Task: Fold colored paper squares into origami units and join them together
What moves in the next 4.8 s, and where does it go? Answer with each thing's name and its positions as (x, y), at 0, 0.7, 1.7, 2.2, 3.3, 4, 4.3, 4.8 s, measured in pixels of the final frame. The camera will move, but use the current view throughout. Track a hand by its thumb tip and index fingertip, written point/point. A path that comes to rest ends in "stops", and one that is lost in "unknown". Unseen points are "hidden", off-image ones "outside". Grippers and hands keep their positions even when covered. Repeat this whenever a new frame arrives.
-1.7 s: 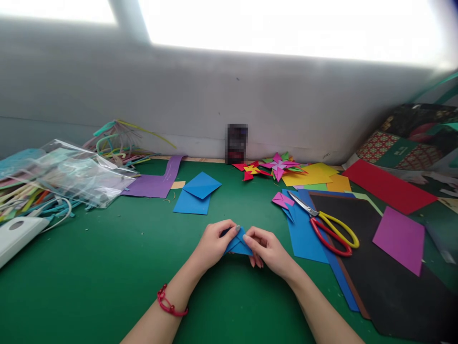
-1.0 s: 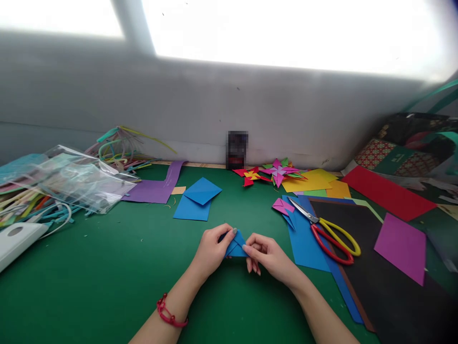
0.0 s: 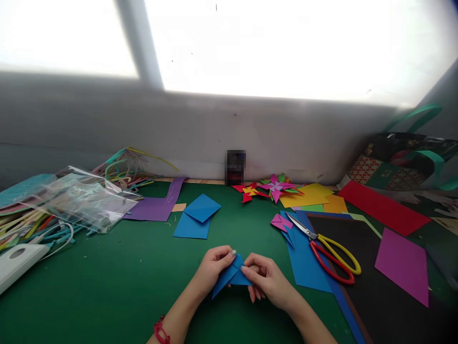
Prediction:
folded blue paper origami unit: (232, 275) (231, 283) (231, 272) (227, 256) (241, 262) (243, 268) (243, 268) (243, 271)
left hand: (236, 251)/(231, 265) (239, 261)/(239, 270) (239, 253)/(238, 260) (228, 239)/(228, 247) (238, 249)/(236, 253) (241, 254)/(241, 258) (241, 254)/(240, 259) (241, 250)/(245, 270)
right hand: (243, 267)/(245, 277) (241, 272)/(243, 276) (241, 265)/(241, 270) (243, 262)/(241, 263) (254, 249)/(248, 252) (252, 248)/(255, 264) stops

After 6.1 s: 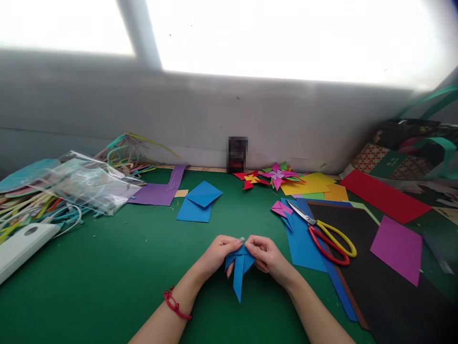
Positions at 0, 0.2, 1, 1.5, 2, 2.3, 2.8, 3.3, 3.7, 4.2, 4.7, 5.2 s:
folded blue paper origami unit: (240, 263) (239, 263) (239, 265) (236, 268) (237, 268) (238, 266) (237, 263) (235, 249) (248, 230) (248, 230) (255, 244) (248, 257)
right hand: (248, 244)/(250, 255) (248, 244)/(249, 255) (246, 248)/(250, 258) (244, 250)/(244, 259) (245, 251)/(242, 260) (245, 248)/(245, 259) (244, 246)/(245, 259) (250, 236)/(245, 240) (263, 227)/(259, 225) (262, 226)/(251, 222) (259, 228)/(258, 239) (251, 236)/(246, 226)

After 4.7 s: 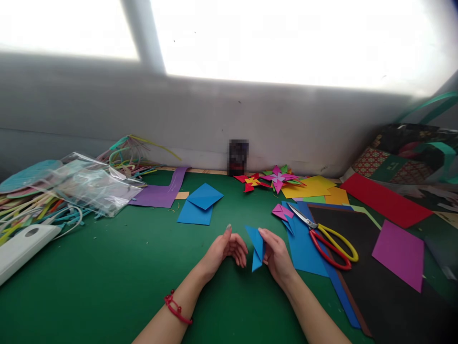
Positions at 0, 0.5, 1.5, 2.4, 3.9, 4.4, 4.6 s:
folded blue paper origami unit: (256, 247) (249, 260) (243, 242) (240, 241) (247, 234) (249, 233) (250, 232)
left hand: (230, 227)/(248, 254) (245, 240)/(245, 256) (240, 231)/(240, 239) (238, 230)/(237, 238) (244, 240)/(247, 240) (240, 233)/(248, 241) (242, 235)/(249, 243)
right hand: (260, 231)/(259, 242) (252, 239)/(246, 229) (246, 248)/(241, 240) (252, 249)/(241, 239) (253, 238)/(256, 222) (255, 235)/(252, 224) (254, 235)/(252, 224)

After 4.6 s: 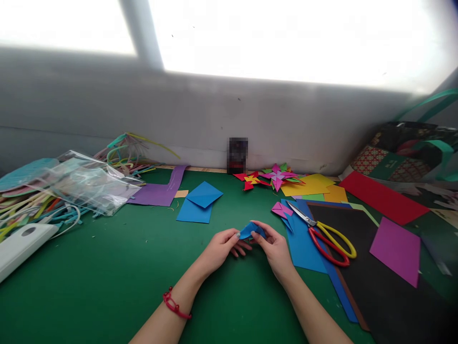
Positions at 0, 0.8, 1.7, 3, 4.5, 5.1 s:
folded blue paper origami unit: (250, 230) (251, 233) (252, 232) (245, 242) (255, 232) (254, 234)
left hand: (242, 233)/(248, 241) (244, 241)/(246, 255) (246, 242)/(249, 254) (246, 238)/(244, 249) (246, 244)/(250, 258) (245, 246)/(249, 260)
right hand: (254, 233)/(252, 222) (255, 233)/(255, 227) (256, 232)/(256, 228) (250, 238)/(252, 236) (259, 229)/(258, 224) (258, 230)/(257, 224)

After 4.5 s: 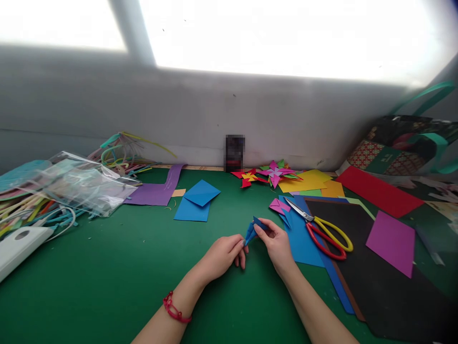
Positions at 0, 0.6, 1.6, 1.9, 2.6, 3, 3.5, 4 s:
folded blue paper origami unit: (253, 229) (252, 231) (251, 230) (250, 230) (247, 232) (247, 234) (244, 238) (243, 241)
left hand: (244, 241)/(248, 255) (244, 243)/(247, 257) (245, 237)/(247, 250) (248, 240)/(250, 249) (245, 238)/(244, 249) (248, 240)/(248, 250) (252, 247)/(254, 258) (252, 250)/(250, 264)
right hand: (257, 226)/(256, 221) (256, 227)/(255, 221) (255, 229)/(255, 226) (255, 228)/(256, 227) (250, 231)/(251, 239) (251, 232)/(254, 241) (249, 237)/(253, 247) (247, 239)/(252, 248)

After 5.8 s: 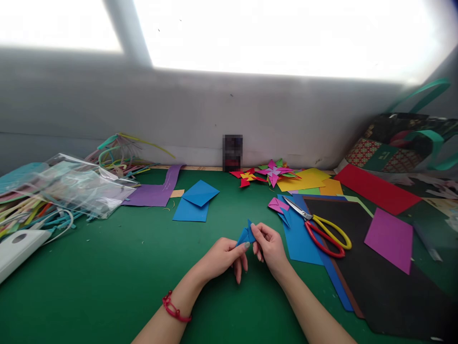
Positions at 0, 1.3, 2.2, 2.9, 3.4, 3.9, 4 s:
left hand: (249, 244)/(249, 271) (246, 238)/(253, 253) (248, 247)/(251, 261) (248, 242)/(251, 255) (246, 238)/(247, 252) stops
right hand: (253, 227)/(254, 240) (261, 222)/(261, 235) (258, 224)/(257, 235) (259, 222)/(258, 233) (260, 222)/(258, 233) (251, 229)/(250, 240) (251, 229)/(249, 240)

